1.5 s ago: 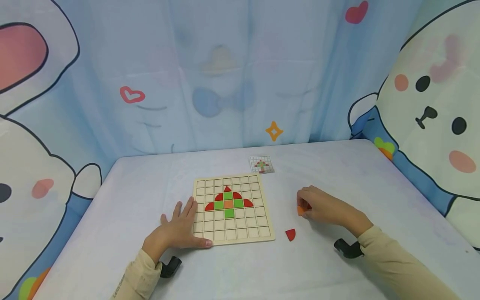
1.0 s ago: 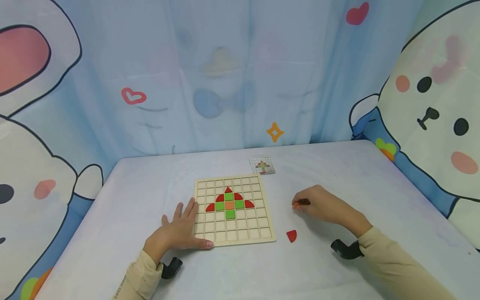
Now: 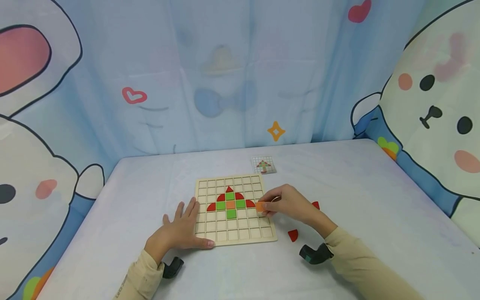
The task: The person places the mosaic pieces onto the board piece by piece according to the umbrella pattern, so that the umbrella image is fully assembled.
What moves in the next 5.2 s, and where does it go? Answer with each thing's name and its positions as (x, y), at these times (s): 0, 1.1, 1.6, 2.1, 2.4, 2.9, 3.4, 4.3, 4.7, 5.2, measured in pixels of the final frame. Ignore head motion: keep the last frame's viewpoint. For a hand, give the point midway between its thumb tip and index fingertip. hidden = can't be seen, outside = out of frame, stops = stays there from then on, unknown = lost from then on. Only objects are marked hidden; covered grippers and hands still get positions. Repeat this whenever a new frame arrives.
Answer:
orange square mosaic tile: (260, 207) (236, 221) (232, 223) stops
red quarter-circle mosaic tile: (316, 205) (316, 205) (316, 205) (316, 205) (316, 205) (316, 205) (316, 205) (317, 206) (310, 202) (292, 204)
right hand: (273, 204) (250, 216) (247, 218) (247, 219) (247, 218) (265, 200) (305, 193) (327, 206) (319, 200) (304, 200)

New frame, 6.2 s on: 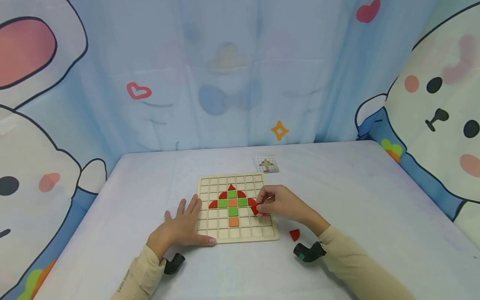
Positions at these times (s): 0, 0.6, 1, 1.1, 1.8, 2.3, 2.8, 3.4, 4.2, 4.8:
red quarter-circle mosaic tile: (256, 210) (239, 216) (235, 227) (233, 229) (234, 232) stops
right hand: (271, 205) (255, 212) (250, 221) (249, 223) (250, 224) (251, 225) (249, 228) (275, 216) (306, 233) (302, 237)

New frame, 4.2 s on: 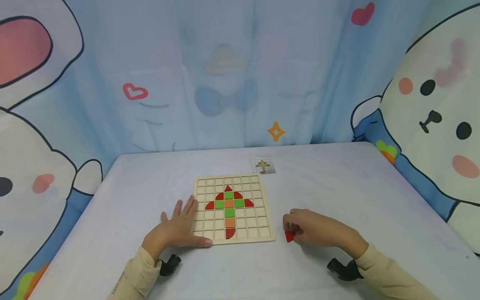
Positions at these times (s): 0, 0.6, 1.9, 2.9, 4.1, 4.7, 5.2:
red quarter-circle mosaic tile: (289, 236) (288, 238) (219, 229) (221, 235) stops
right hand: (302, 234) (298, 237) (231, 224) (230, 231) (264, 193) (300, 171) unknown

